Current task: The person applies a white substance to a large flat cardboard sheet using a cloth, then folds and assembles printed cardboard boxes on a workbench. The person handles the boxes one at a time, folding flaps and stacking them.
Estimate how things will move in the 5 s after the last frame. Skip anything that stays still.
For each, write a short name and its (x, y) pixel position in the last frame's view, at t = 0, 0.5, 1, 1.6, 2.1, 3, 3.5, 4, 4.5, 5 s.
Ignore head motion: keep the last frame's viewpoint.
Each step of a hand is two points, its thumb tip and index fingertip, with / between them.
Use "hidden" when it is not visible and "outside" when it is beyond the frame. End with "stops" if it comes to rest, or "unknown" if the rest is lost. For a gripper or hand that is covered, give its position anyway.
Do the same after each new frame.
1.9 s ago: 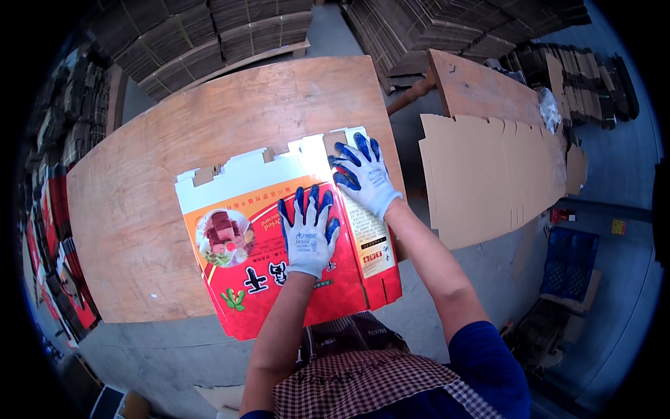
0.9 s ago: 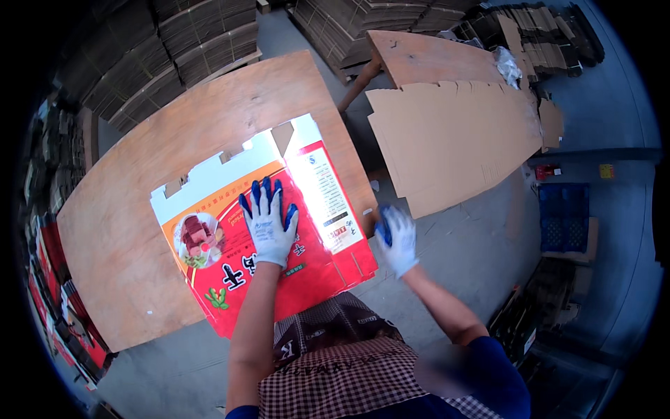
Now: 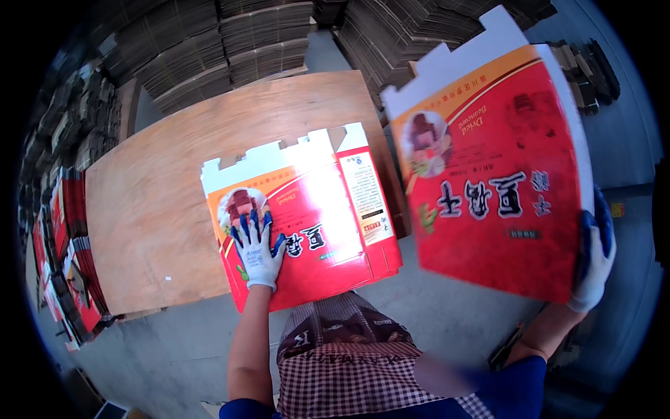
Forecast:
red printed cardboard box: (490, 173) (290, 231) (307, 218) (302, 214) (297, 218) (297, 219) (298, 216) (303, 214) stops
red printed cardboard box: hidden (475, 163) (475, 163) (475, 163) (475, 163) (475, 163) (475, 163) (475, 161) (480, 167) (351, 211)
left hand: (280, 242)/(263, 218) (205, 239)/(204, 224) (335, 207)/(322, 182) (336, 213)/(323, 190) (337, 213)/(323, 191) (331, 207)/(321, 184) (325, 211)/(316, 187) (323, 211)/(316, 186) (291, 235)/(281, 209) (233, 242)/(236, 222)
right hand: (579, 215)/(580, 189) (370, 237)/(373, 217) (399, 213)/(406, 197) (353, 159)/(349, 141) (338, 164)/(334, 151) (356, 249)/(377, 219) (326, 165)/(359, 133) (404, 203)/(433, 181) (468, 191)/(475, 169) (475, 225)/(481, 184)

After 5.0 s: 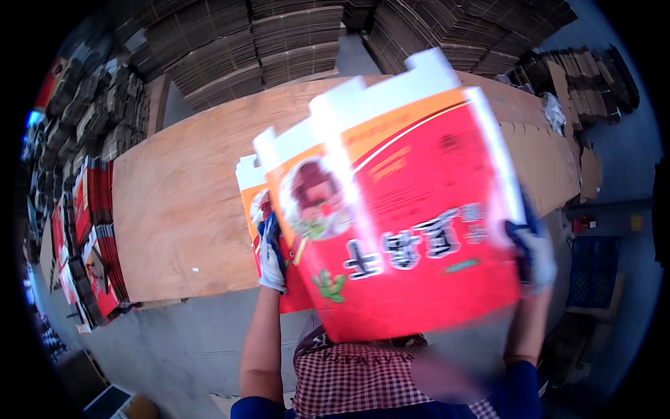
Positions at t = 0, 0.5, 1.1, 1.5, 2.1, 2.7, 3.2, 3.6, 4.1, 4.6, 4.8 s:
red printed cardboard box: (393, 209) (348, 221) (352, 214) (353, 212) (340, 213) (335, 219) (332, 220) (332, 220) (335, 220) stops
red printed cardboard box: (539, 168) (539, 168) (539, 168) (539, 168) (539, 168) (539, 168) (539, 168) (539, 168) (539, 168) (516, 158) (523, 162)
left hand: (270, 236)/(274, 217) (312, 222)/(305, 199) (373, 210)/(363, 190) (375, 210)/(365, 190) (377, 211)/(366, 191) (375, 209)/(366, 189) (369, 207)/(364, 184) (367, 204)/(359, 181) (363, 206)/(356, 181) stops
right hand: (509, 229)/(515, 189) (390, 246)/(397, 225) (460, 195)/(449, 193) (458, 187)/(448, 187) (388, 166)/(384, 150) (377, 169)/(374, 158) (381, 197)/(385, 175) (393, 252)/(418, 222) (366, 172)/(397, 137) (448, 205)/(473, 187) (460, 205)/(474, 189)

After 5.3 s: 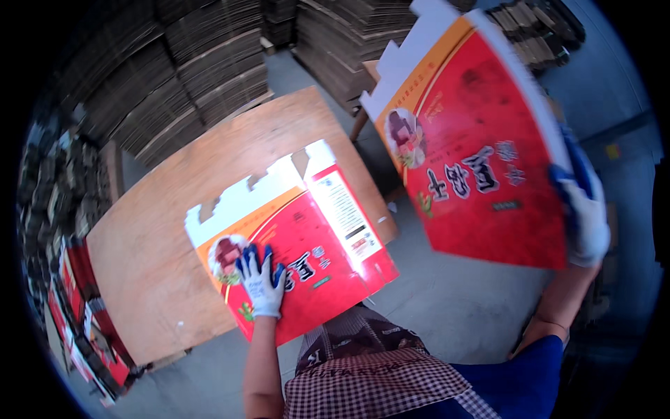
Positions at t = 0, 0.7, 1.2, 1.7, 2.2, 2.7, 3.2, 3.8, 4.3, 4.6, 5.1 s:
red printed cardboard box: (471, 147) (301, 242) (311, 227) (314, 217) (310, 220) (285, 227) (283, 235) (287, 236) (288, 233) (292, 235) (324, 214)
left hand: (284, 268)/(270, 248) (226, 272)/(212, 256) (319, 228)/(305, 207) (318, 230)/(305, 207) (320, 231)/(306, 207) (326, 230)/(311, 210) (326, 228)/(311, 209) (319, 225)/(307, 204) (320, 224)/(307, 204) (313, 225)/(302, 204) (279, 217)/(263, 201)
right hand: (558, 175)/(557, 135) (352, 254)/(356, 236) (405, 213)/(408, 201) (411, 186)/(401, 184) (407, 177)/(397, 176) (331, 175)/(322, 160) (318, 183)/(315, 173) (332, 214)/(337, 191) (348, 257)/(373, 214) (310, 197)/(338, 153) (416, 299)/(422, 271)

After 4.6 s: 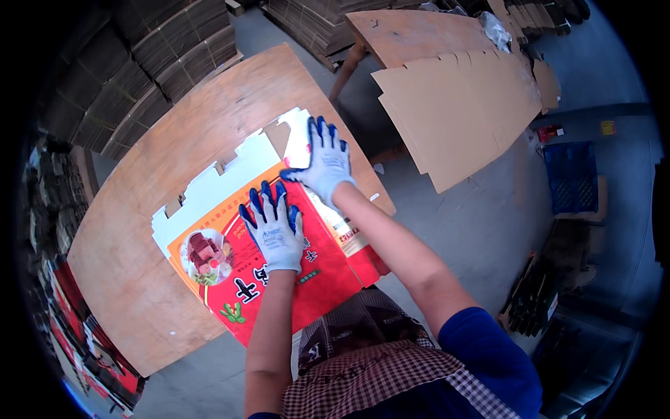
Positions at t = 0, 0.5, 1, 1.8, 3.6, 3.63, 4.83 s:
red printed cardboard box: (270, 230) (309, 200) stops
plastic bag of white glue: (495, 31) (495, 31) (495, 31) (495, 31) (488, 33) (488, 33) (482, 30)
left hand: (294, 212)/(278, 189) (254, 205)/(234, 189) (439, 131)/(442, 105) (502, 80)/(501, 66) (476, 28)/(474, 30) (475, 27)/(473, 29) (503, 86)/(499, 75)
right hand: (288, 179)/(317, 124) (411, 281)/(416, 248) (502, 193)/(497, 180) (539, 90)/(533, 88) (506, 46)/(506, 49) (506, 47)/(507, 49) (494, 29)/(494, 27)

